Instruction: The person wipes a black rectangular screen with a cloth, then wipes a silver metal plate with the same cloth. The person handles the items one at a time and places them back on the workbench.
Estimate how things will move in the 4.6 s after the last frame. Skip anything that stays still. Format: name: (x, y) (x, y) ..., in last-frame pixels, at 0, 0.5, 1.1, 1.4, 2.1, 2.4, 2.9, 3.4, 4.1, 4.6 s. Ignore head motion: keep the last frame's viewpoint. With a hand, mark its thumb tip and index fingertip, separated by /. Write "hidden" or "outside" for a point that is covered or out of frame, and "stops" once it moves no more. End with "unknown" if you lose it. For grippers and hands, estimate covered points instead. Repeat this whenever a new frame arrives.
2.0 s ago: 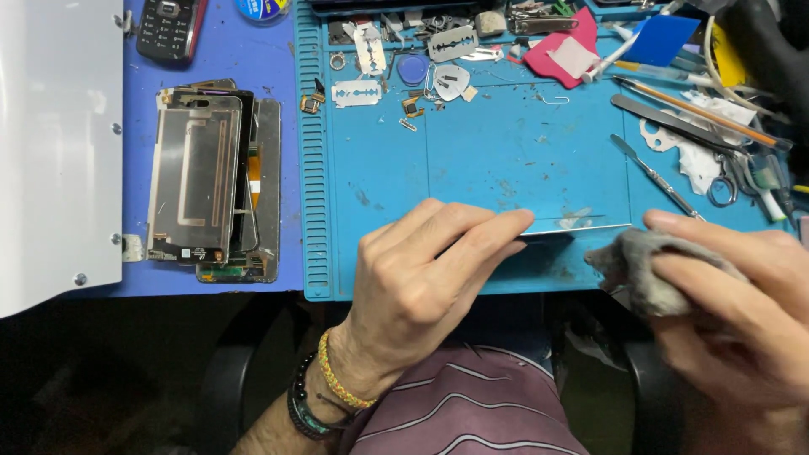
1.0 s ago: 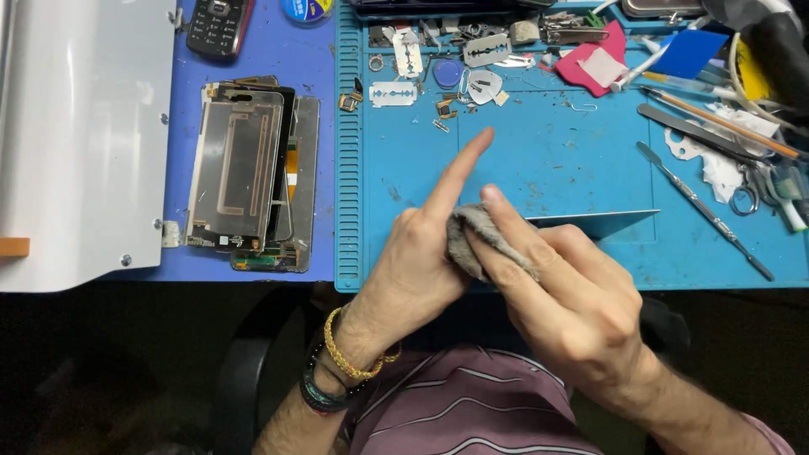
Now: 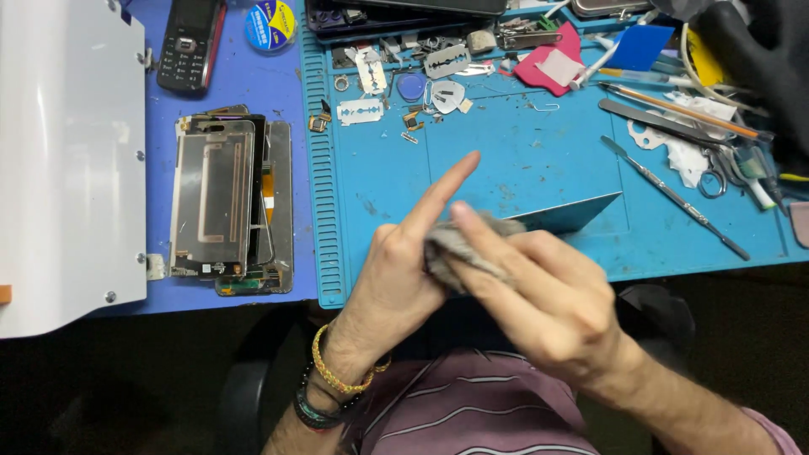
phone screen panel with black front and silver back: (533, 221) (531, 234) (596, 192) (556, 178) (482, 208) (529, 166) (500, 193) (499, 214) (506, 191) (529, 169)
gray cloth: (461, 253) (622, 229) (700, 201) (671, 183) (567, 194) (508, 203) (575, 157) (552, 181) (580, 144) (524, 265)
left hand: (446, 256)/(471, 159) (511, 275)/(520, 185) (576, 202)/(592, 174) (529, 175)/(534, 139) (504, 210)/(531, 165) (501, 198)/(553, 140) (520, 193)/(545, 151) (516, 203)/(547, 181) (528, 190)/(544, 125) (546, 188)/(562, 120)
right hand: (457, 270)/(447, 241) (619, 219)/(639, 191) (707, 199)/(732, 164) (698, 185)/(646, 166) (589, 229)/(543, 187) (531, 251)/(491, 210) (596, 187)/(554, 157) (559, 195)/(534, 177) (563, 169)/(547, 131) (546, 275)/(497, 252)

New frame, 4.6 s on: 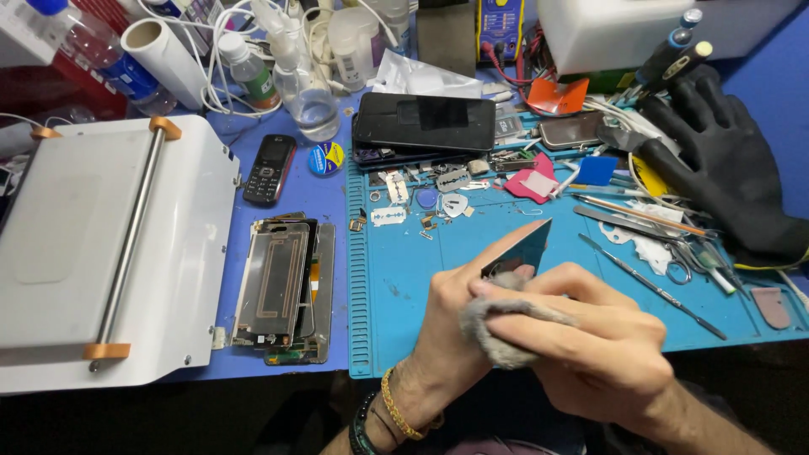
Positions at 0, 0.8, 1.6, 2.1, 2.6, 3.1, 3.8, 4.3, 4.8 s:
phone screen panel with black front and silver back: (516, 263) (501, 272) (502, 282) (481, 290) (497, 285) (497, 285) (502, 286) (505, 290) (533, 309)
gray cloth: (506, 326) (509, 263) (529, 231) (498, 250) (608, 226) (554, 282) (559, 284) (559, 285) (666, 278)
left hand: (531, 277)/(534, 230) (499, 292)/(502, 294) (502, 277)/(518, 233) (500, 279)/(487, 284) (507, 264)/(501, 211) (505, 236)/(509, 233) (445, 256)/(452, 251) (488, 270)/(495, 251) (481, 320)/(471, 307)
right hand: (520, 332)/(488, 318) (511, 297)/(483, 275) (531, 257)/(506, 239) (489, 267)/(471, 247) (619, 233)/(596, 202) (521, 297)/(529, 289) (530, 298)/(537, 290) (544, 293)/(547, 280) (697, 267)/(655, 259)

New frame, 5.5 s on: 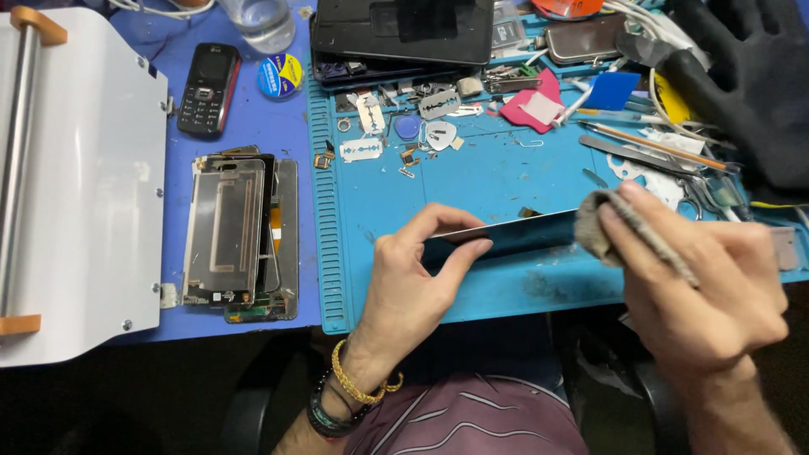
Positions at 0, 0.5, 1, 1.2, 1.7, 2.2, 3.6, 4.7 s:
phone screen panel with black front and silver back: (512, 236) (527, 237) (522, 234) (525, 232) (494, 241) (488, 237) (496, 237) (526, 260)
gray cloth: (609, 230) (459, 255) (458, 253) (486, 253) (530, 229) (510, 228) (649, 235) (592, 258)
left hand: (486, 242)/(481, 233) (465, 248)/(475, 239) (455, 258)/(465, 241) (463, 255)/(467, 243) (486, 247)/(467, 239) (483, 244)/(466, 230) (462, 232)/(446, 197) (537, 252)/(515, 256)
right hand: (619, 206)/(602, 206) (474, 286)/(443, 248) (484, 285)/(450, 249) (512, 270)/(473, 244) (553, 230)/(518, 219) (535, 235)/(498, 220) (652, 211)/(657, 188) (590, 248)/(585, 245)

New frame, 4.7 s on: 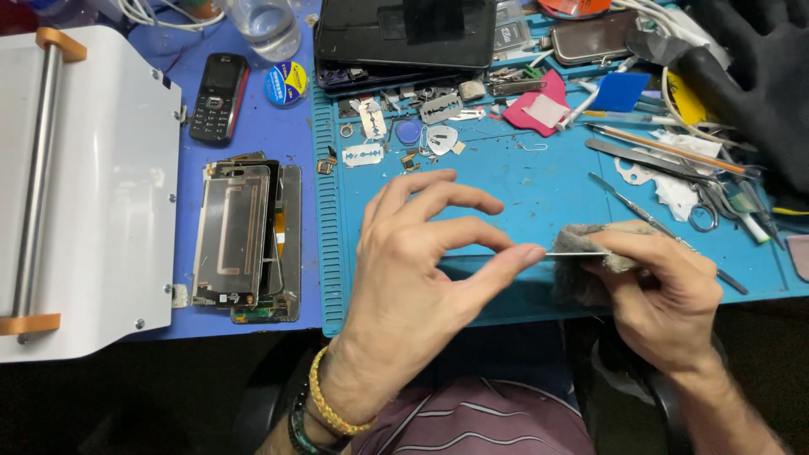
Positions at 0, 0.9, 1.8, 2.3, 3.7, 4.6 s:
phone screen panel with black front and silver back: (525, 262) (520, 262) (500, 236) (498, 247) (464, 237) (464, 237)
gray cloth: (597, 259) (593, 262) (602, 298) (593, 313) (492, 291) (328, 320)
left hand: (534, 254)/(511, 258) (446, 261)/(439, 261) (437, 261)/(445, 271) (412, 211)/(414, 225) (471, 273)/(464, 272) (290, 299)/(322, 266)
right hand: (594, 249)/(589, 246) (591, 264)/(584, 244) (591, 327)/(592, 316) (573, 335)/(590, 329) (527, 243)/(534, 211) outside

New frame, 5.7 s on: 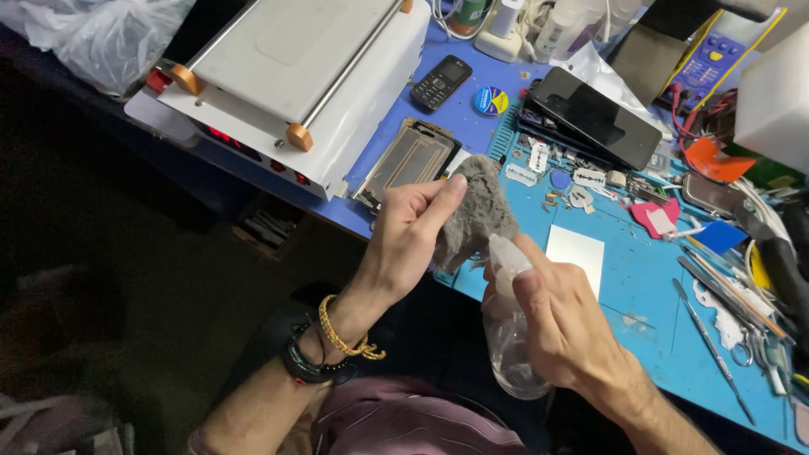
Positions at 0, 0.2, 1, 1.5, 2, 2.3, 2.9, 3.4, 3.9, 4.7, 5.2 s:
gray cloth: (474, 212) (474, 214) (449, 246) (585, 234) (647, 282) (642, 290) (687, 342) (702, 329) (674, 325) (577, 339) (565, 340)
clear spray bottle: (512, 331) (512, 326) (507, 31) (534, 35) (534, 35) (534, 35) hidden hidden hidden hidden hidden
left hand: (462, 178)/(424, 225) (460, 179)/(421, 226) (436, 201)/(413, 243) (586, 195)/(578, 216) (665, 234)/(656, 198) (639, 235)/(629, 246) (657, 344)/(672, 334) (591, 323)/(585, 289) (603, 318)/(612, 332) (595, 347)/(588, 345) (570, 331)/(560, 337)
right hand: (526, 268)/(489, 288) (534, 267)/(497, 296) outside (568, 245)/(575, 228) (652, 259)/(638, 259) (658, 281)/(635, 276) (687, 339)/(681, 334) (677, 318)/(688, 311) (654, 314)/(667, 317) (593, 356)/(579, 341) (581, 358)/(580, 342)

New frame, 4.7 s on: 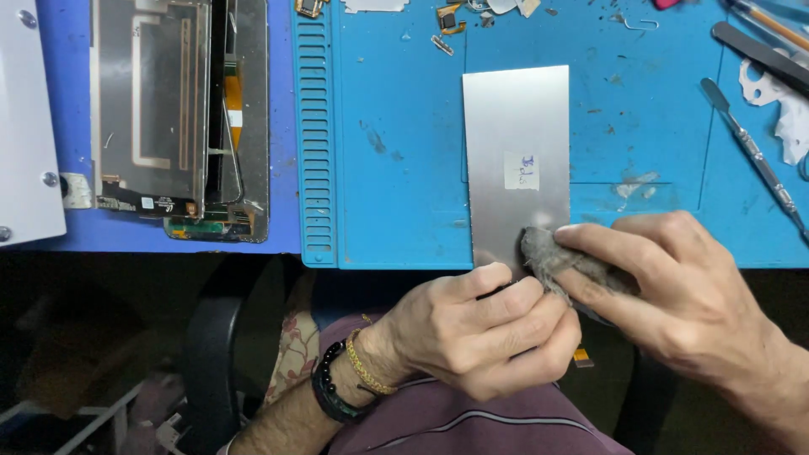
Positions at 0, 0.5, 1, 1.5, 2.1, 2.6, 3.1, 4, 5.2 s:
phone screen panel with black front and silver back: (518, 179) (519, 176) (529, 177) (524, 166) (526, 144) (523, 150) (518, 149) (529, 140) (543, 164)
gray cloth: (562, 263) (547, 255) (542, 271) (676, 198) (633, 236) (567, 221) (560, 187) (503, 194) (517, 110)
left hand: (579, 343)/(570, 321) (536, 317)/(525, 311) (528, 320)/(525, 309) (511, 270)/(514, 273) (508, 257)/(510, 254) (513, 275)/(522, 269) (503, 282)/(507, 282) (498, 306)/(513, 281) (521, 302)/(535, 298)
right hand: (588, 286)/(565, 265) (572, 276)/(568, 256) (576, 296)/(558, 280) (671, 201)/(656, 179) (623, 243)/(615, 214) (590, 244)/(566, 220) (599, 210)/(560, 183) (517, 218)/(515, 204) (546, 128)/(515, 114)

